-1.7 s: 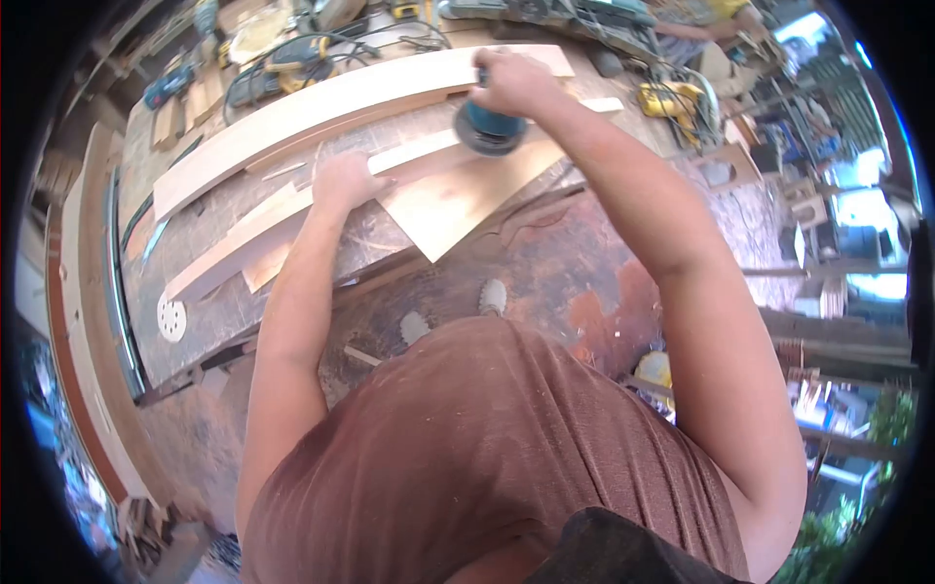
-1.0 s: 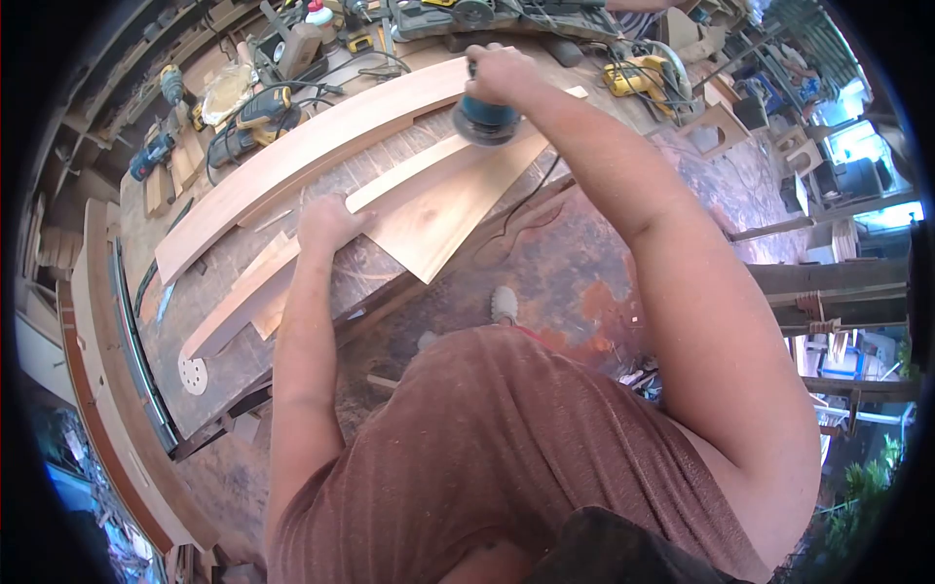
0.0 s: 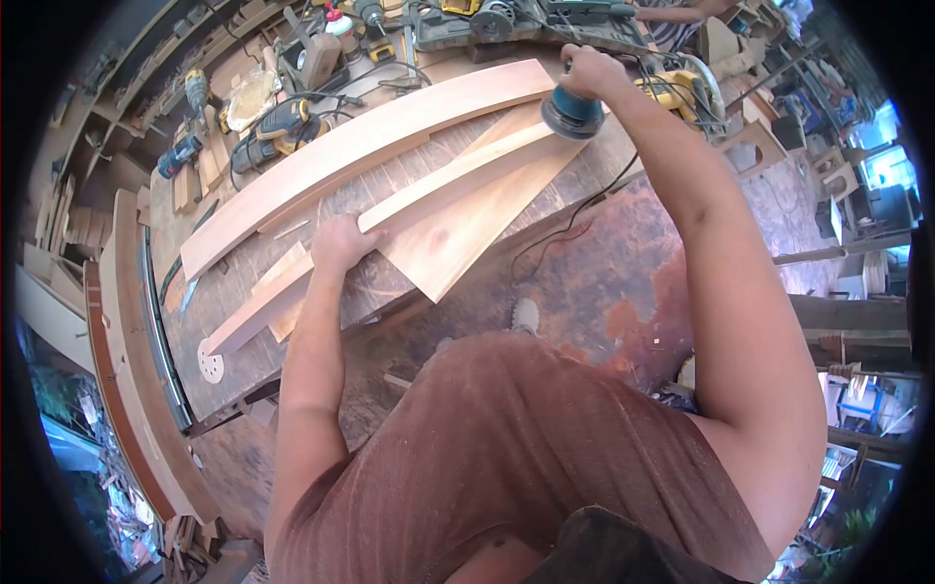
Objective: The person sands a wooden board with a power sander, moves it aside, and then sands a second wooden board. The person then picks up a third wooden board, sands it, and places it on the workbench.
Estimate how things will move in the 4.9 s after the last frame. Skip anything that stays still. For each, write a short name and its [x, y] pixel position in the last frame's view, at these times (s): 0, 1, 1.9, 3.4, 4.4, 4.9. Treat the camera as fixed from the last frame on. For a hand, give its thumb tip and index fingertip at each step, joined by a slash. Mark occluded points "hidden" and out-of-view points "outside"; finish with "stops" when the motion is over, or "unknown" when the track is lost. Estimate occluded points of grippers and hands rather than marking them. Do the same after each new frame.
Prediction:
teal and black orbital sander: [574, 105] [454, 149] [597, 95] [494, 144] [544, 98] [600, 85]
left hand: [382, 230]/[359, 222] [384, 231]/[359, 219] [385, 227]/[360, 215] [411, 208]/[381, 162] [565, 128]/[535, 92] [576, 136]/[546, 81]
right hand: [566, 73]/[565, 48] [435, 119]/[429, 99] [592, 62]/[594, 43] [474, 116]/[466, 94] [561, 129]/[557, 88] [595, 100]/[592, 79]

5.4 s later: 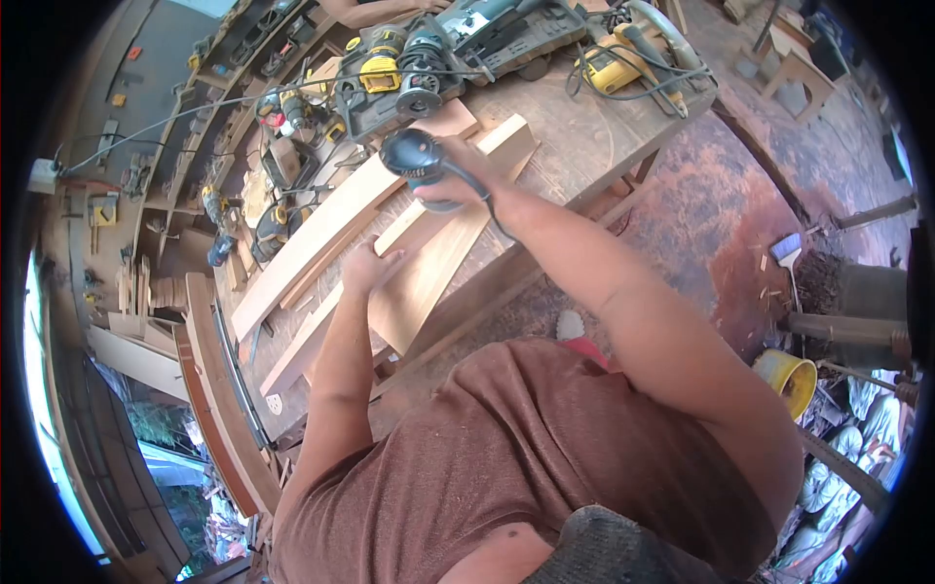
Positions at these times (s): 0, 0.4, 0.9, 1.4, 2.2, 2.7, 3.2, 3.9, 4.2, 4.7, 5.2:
teal and black orbital sander: [422, 165] [471, 121] [483, 111] [426, 164] [452, 148] [340, 264] [273, 353] [265, 370] [281, 345] [294, 325] [264, 368]
left hand: [402, 251]/[375, 233] [402, 250]/[375, 239] [403, 248]/[378, 237] [402, 249]/[378, 238] [394, 258]/[377, 239] [312, 356]/[296, 347] [288, 388]/[274, 388] [287, 389]/[274, 386] [291, 385]/[279, 383] [284, 392]/[272, 387] [294, 379]/[265, 362]
right hand: [421, 191]/[423, 143] [460, 142]/[461, 112] [468, 129]/[472, 101] [421, 188]/[425, 140] [437, 168]/[438, 138] [334, 284]/[334, 260] [275, 370]/[271, 349] [268, 386]/[265, 367] [283, 361]/[280, 339] [294, 341]/[294, 318] [272, 391]/[262, 367]

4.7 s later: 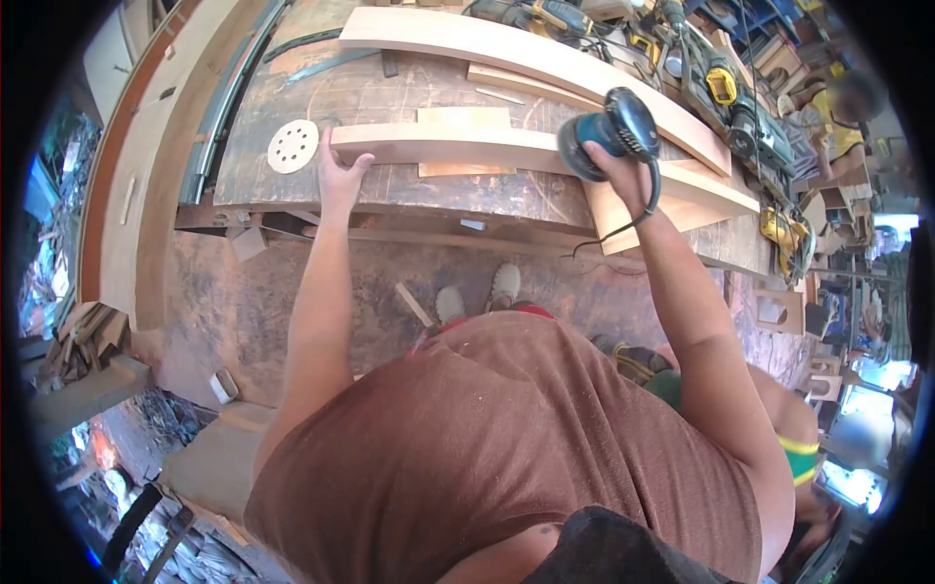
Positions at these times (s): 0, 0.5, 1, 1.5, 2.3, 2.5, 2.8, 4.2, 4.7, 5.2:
teal and black orbital sander: [609, 134] [454, 103] [532, 112] [624, 133] [512, 116] [458, 111] [484, 111] [501, 115] [552, 124] [645, 150]
left hand: [376, 152]/[335, 130] [480, 158]/[437, 96] [542, 156]/[507, 99] [627, 174]/[602, 113] [501, 121]/[473, 93] [382, 108]/[345, 96] [382, 135]/[350, 114] [392, 144]/[359, 123] stops
right hand: [586, 141]/[597, 124] [453, 141]/[453, 98] [534, 145]/[522, 108] [673, 124]/[657, 99] [500, 94]/[494, 61] [445, 87]/[436, 55] [481, 85]/[471, 53] [493, 86]/[506, 56] [554, 99]/[564, 73] [655, 128]/[667, 106]

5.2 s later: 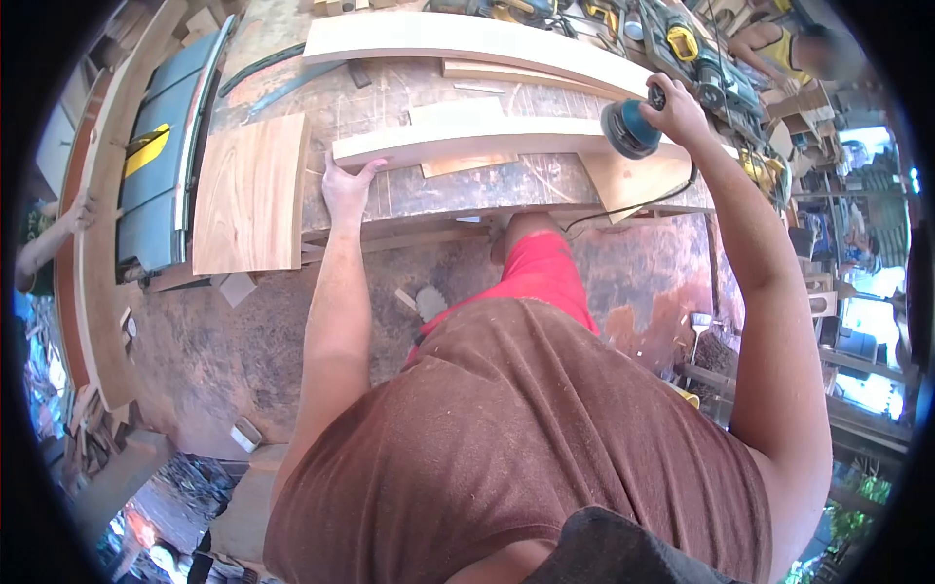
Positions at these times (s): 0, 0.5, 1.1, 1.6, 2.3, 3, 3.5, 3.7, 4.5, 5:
teal and black orbital sander: [636, 123] [554, 120] [370, 132] [389, 130] [364, 136] [391, 128] [448, 120] [376, 133] [380, 128] [333, 144]
right hand: [642, 101]/[649, 78] [564, 100]/[559, 70] [355, 114]/[337, 85] [384, 113]/[365, 85] [351, 117]/[332, 89] [386, 109]/[369, 79] [451, 100]/[437, 67] [367, 111]/[349, 82] [370, 108]/[353, 77] [309, 122]/[294, 95]

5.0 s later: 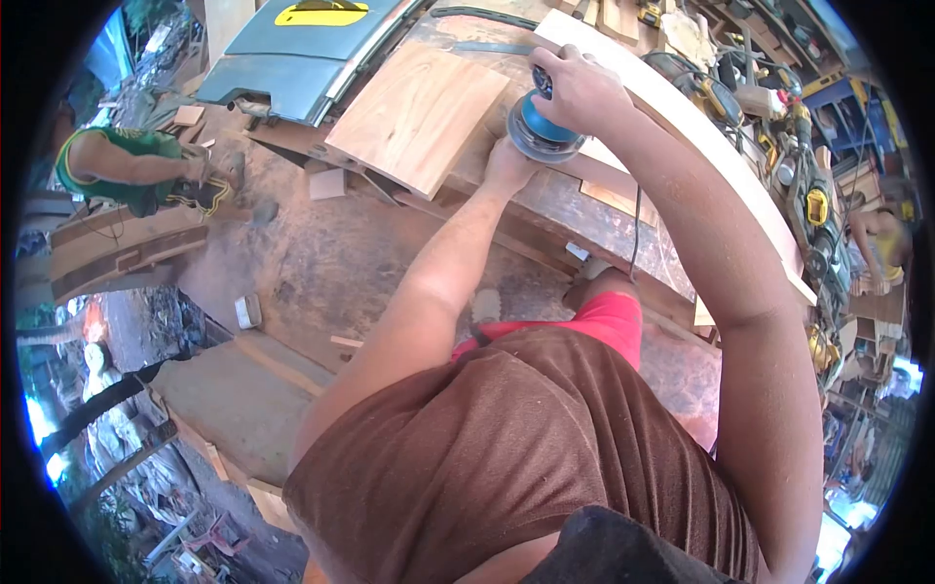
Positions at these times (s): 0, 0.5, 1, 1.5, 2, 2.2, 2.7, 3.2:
teal and black orbital sander: [546, 121] [586, 134] [567, 130] [575, 129] [596, 141] [569, 130] [581, 139] [580, 126]
right hand: [539, 90]/[539, 60] [590, 112]/[589, 82] [572, 108]/[570, 76] [578, 110]/[579, 78] [599, 122]/[600, 91] [569, 108]/[566, 76] [582, 116]/[581, 83] [574, 100]/[574, 67]

